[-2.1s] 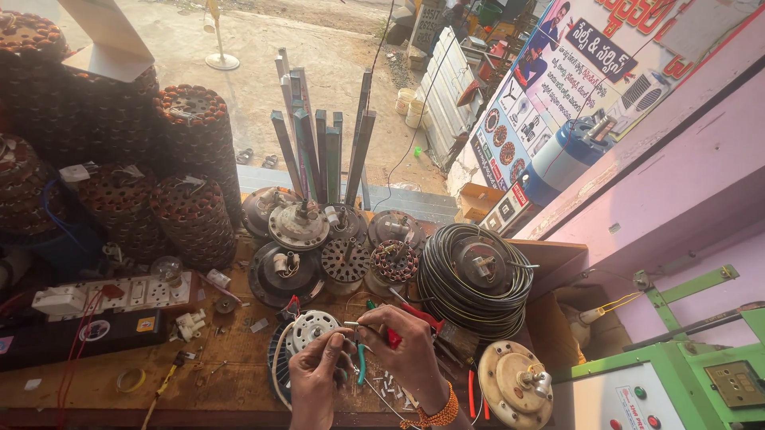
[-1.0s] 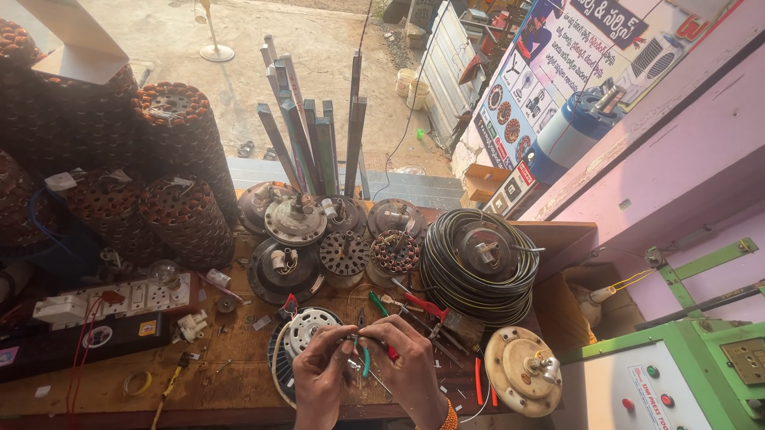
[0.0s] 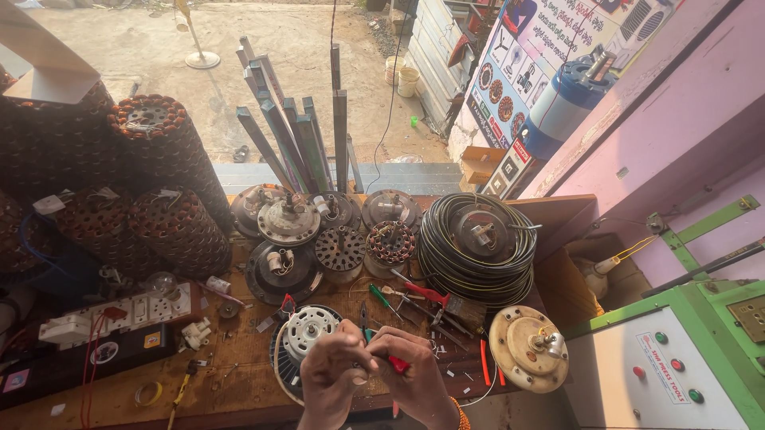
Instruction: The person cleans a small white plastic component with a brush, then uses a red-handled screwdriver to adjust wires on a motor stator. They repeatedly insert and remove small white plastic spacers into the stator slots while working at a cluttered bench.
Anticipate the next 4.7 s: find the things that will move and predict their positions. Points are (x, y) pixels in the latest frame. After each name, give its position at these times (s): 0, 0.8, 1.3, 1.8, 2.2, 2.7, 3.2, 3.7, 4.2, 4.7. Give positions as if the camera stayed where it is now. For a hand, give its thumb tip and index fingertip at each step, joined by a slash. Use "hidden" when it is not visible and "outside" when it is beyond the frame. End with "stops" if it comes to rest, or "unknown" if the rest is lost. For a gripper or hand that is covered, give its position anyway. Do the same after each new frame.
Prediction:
long red-handled screwdriver: (398, 365) (410, 359) (411, 354) (457, 361) (567, 357) (529, 308) (412, 239) (415, 225) (310, 193) (306, 214)
left hand: (365, 374)/(356, 338) (355, 353)/(359, 316) (363, 375)/(361, 337) (213, 351)/(214, 339) (211, 365)/(208, 359) (230, 320)/(232, 314) (333, 284)/(340, 282) (337, 301)/(340, 301) (331, 297)/(336, 300) (338, 296)/(325, 309)
right hand: (364, 359)/(368, 356) (374, 354)/(378, 352) (378, 353)/(383, 352) (519, 305)/(504, 307) (687, 336)/(660, 341) (655, 274)/(629, 295) (454, 168)/(460, 197) (445, 160)/(453, 191) (287, 179)/(290, 192) (330, 164)/(326, 208)

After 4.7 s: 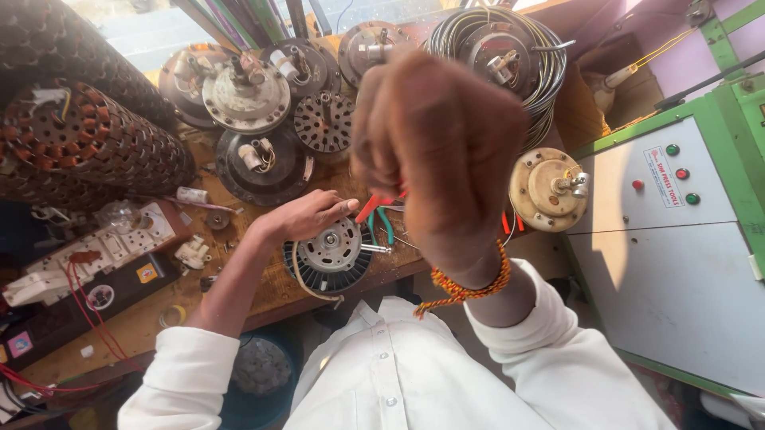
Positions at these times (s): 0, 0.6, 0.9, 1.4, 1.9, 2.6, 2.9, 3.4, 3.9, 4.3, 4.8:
long red-handled screwdriver: (378, 201) (393, 167) (399, 266) (408, 284) (404, 261) (445, 283) (434, 246) (407, 237) (390, 218) (395, 231) (380, 252)
white fan motor on black finned base: (329, 245) (316, 241) (308, 238) (311, 240) (313, 242) (315, 238) (312, 235) (305, 236) (299, 224) (307, 227) (311, 227)
left hand: (355, 206)/(339, 218) (343, 200)/(340, 203) (329, 191)/(343, 190) (342, 194)/(352, 211) (348, 200)/(355, 216) (352, 202)/(361, 216) (348, 200)/(356, 206) (342, 211)/(333, 214) (344, 209)/(337, 194) (353, 210)/(337, 208) (353, 204)/(342, 192)
right hand: (422, 88)/(398, 167) (434, 18)/(388, 58) (415, 220)/(336, 189) (393, 243)/(352, 213) (418, 219)/(375, 189) (434, 267)/(394, 223) (434, 243)/(400, 182) (387, 193)/(347, 167) (329, 210)/(312, 147) (351, 207)/(325, 146) (355, 241)/(313, 199)

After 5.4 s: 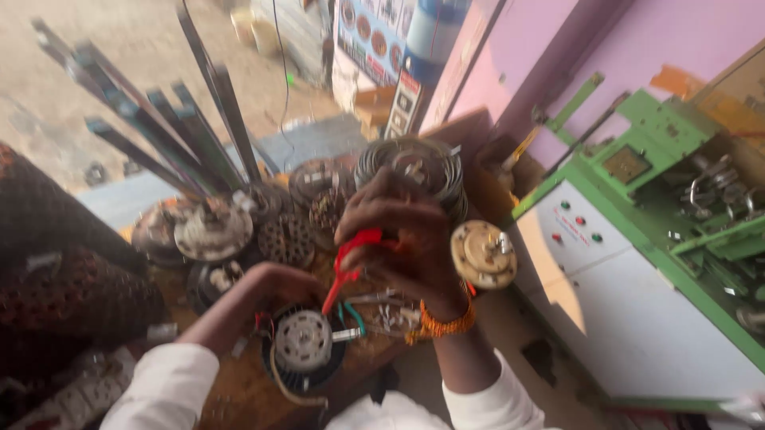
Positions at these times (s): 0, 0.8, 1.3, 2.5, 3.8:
long red-handled screwdriver: (342, 275) (303, 264) (349, 250) (352, 261) (325, 244)
white fan motor on black finned base: (304, 342) (329, 352) stops
left hand: (315, 311)/(325, 319) (338, 328)/(352, 324) (341, 327)/(354, 324) (340, 327)/(353, 324) (339, 321)/(351, 320)
right hand: (343, 273)/(343, 245) (348, 226)/(336, 204) (391, 202)/(393, 167) (418, 210)/(402, 202) (349, 207)/(361, 168)

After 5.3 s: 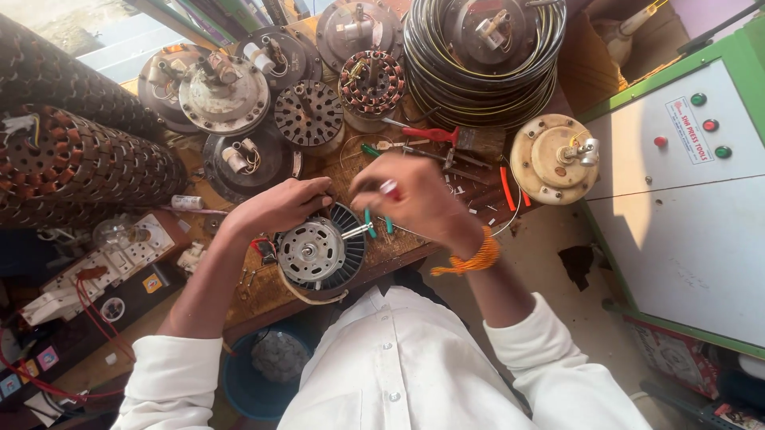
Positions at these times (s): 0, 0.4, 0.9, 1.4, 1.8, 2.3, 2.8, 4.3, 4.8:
long red-handled screwdriver: (390, 191) (413, 212) (382, 174) (383, 173) (375, 181) (369, 183) (385, 183) (403, 172) (403, 178)
small metal screw: hidden hidden (339, 162) (324, 149) (319, 165) (321, 160) (332, 163) (341, 150) (344, 152)
left hand: (332, 200)/(327, 196) (323, 201)/(327, 198) (294, 154)/(302, 149) (285, 163)/(289, 148) (306, 169)/(309, 154) (317, 167)/(316, 151) (323, 168)/(319, 153) (325, 162)/(293, 104) (334, 156)/(297, 97)
right hand: (357, 202)/(357, 187) (337, 224)/(318, 214) (343, 169)/(350, 158) (346, 162)/(334, 142) (332, 171)/(329, 155) (333, 166)/(331, 151) (337, 169)/(340, 156) (355, 161)/(355, 153) (355, 165)/(353, 158)

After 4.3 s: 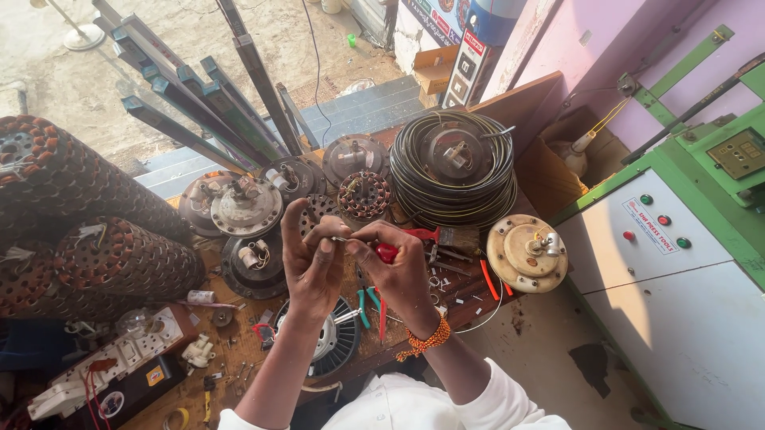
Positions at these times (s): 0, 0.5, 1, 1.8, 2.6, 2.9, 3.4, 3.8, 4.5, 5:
long red-handled screwdriver: (386, 256) (386, 260) (390, 264) (394, 267) (476, 255) (432, 216) (315, 239) (309, 234) (245, 259) (251, 237)
white fan motor on black finned base: (323, 336) (323, 336) (323, 336) (323, 336) (323, 336) (323, 336) (327, 327) (333, 322) stops
small metal screw: (338, 239) (341, 241) (345, 248) (350, 258) hidden hidden hidden hidden hidden hidden
left hand: (326, 248)/(305, 207) (333, 243)/(308, 203) (326, 250)/(310, 195) (332, 260)/(314, 203) (222, 364)/(208, 357) (228, 358)/(216, 354) (276, 331)/(272, 316) (278, 334)/(279, 317) (286, 332)/(283, 318) (288, 327)/(286, 314)
right hand: (348, 246)/(350, 242) (348, 250)/(348, 245) (350, 259)/(350, 253) (364, 262)/(363, 260) (512, 190)/(506, 199) (495, 140)/(497, 165) (308, 141)/(332, 169) (305, 146)/(315, 171) (207, 162)/(212, 172) (198, 133)/(214, 152)

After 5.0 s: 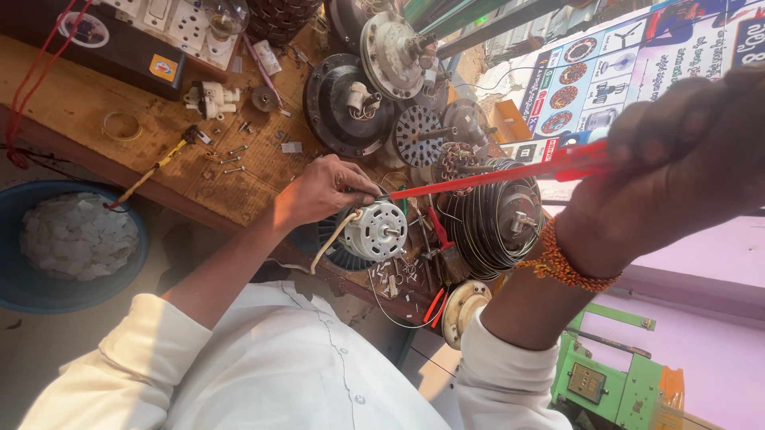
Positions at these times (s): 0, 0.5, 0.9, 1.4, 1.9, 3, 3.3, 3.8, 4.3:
long red-handled screwdriver: (550, 167) (552, 183) (557, 203) (546, 227) (546, 175) (604, 264) (591, 242) (583, 243) (603, 233)
white fan motor on black finned base: (374, 231) (372, 229) (373, 231) (372, 239) (372, 235) (352, 217) (348, 216) stops
left hand: (370, 202)/(380, 191) (369, 198)/(380, 188) (327, 250)/(359, 191) (357, 269)/(360, 203) (349, 264)/(372, 200) (347, 198)/(360, 193) (342, 200)/(353, 194) (351, 196)/(355, 191) (349, 195)/(357, 189)
right hand: (752, 101)/(706, 117) outside/(721, 139) (762, 192)/(680, 182) (744, 268)/(664, 253) (733, 205)/(697, 172) (705, 253)/(667, 183) (701, 229)/(664, 161) (703, 234)/(654, 158) (693, 245)/(660, 160)

